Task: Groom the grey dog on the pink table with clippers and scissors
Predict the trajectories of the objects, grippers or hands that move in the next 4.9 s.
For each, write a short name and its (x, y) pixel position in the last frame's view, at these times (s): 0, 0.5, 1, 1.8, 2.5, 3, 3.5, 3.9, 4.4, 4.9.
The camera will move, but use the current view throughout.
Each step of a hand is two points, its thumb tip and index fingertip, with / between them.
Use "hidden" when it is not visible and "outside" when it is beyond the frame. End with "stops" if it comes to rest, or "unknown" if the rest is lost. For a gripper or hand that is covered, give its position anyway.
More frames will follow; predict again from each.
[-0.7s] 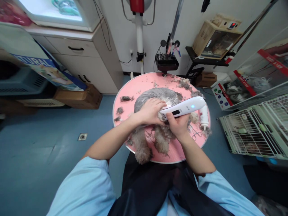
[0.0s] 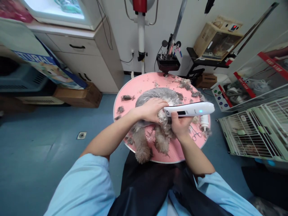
white electric clippers: (189, 110) (190, 113) (191, 110) (191, 109) (202, 128) (192, 141) (195, 142) stops
grey shaggy dog: (157, 110) (157, 110) (159, 111) (158, 113) (160, 113) (164, 115) (159, 118) (158, 121) (161, 121) (164, 120)
left hand: (161, 121)/(169, 107) (160, 120)/(169, 107) (159, 118)/(162, 114) (154, 113)/(157, 111) (150, 111)/(148, 110) (189, 139)/(188, 139) (149, 127)/(147, 120) (155, 154)/(157, 150) (161, 127)/(157, 127) (152, 115)/(155, 113)
right hand: (172, 112)/(176, 108) (171, 114)/(173, 110) (193, 106)/(184, 108) (191, 104)/(187, 106) (200, 127)/(192, 124) (188, 132)/(192, 124) (160, 139)/(156, 139) (153, 156)/(151, 147) (180, 134)/(179, 135) (186, 133)/(184, 133)

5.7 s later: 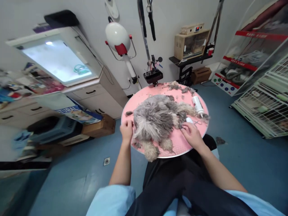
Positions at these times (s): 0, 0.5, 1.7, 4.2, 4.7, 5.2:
grey shaggy dog: (156, 117) (153, 115) (152, 114) hidden (177, 111) (181, 111)
left hand: (135, 119)/(137, 122) (149, 119)/(152, 121) (139, 128)/(138, 127) unknown
right hand: (183, 128)/(183, 123) (188, 129)/(191, 121) (187, 129)/(191, 122) unknown

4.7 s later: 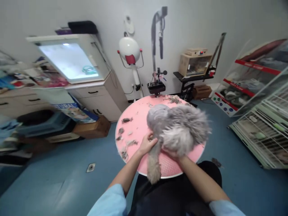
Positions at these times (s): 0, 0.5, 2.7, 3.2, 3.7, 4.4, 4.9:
grey shaggy dog: (173, 127) (178, 128) hidden hidden (165, 103) (171, 97) (171, 97)
left hand: (156, 139)/(155, 135) (157, 118)/(166, 119) unknown
right hand: (158, 147)/(157, 142) (152, 150)/(152, 144) unknown

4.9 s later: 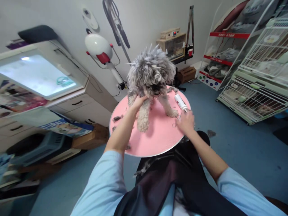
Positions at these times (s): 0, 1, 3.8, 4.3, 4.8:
right hand: (173, 121)/(176, 115) (169, 124)/(170, 124) unknown

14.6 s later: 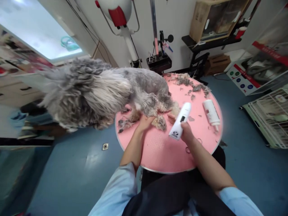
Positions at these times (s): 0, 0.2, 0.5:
white electric clippers: (180, 121) (183, 119) (187, 116)

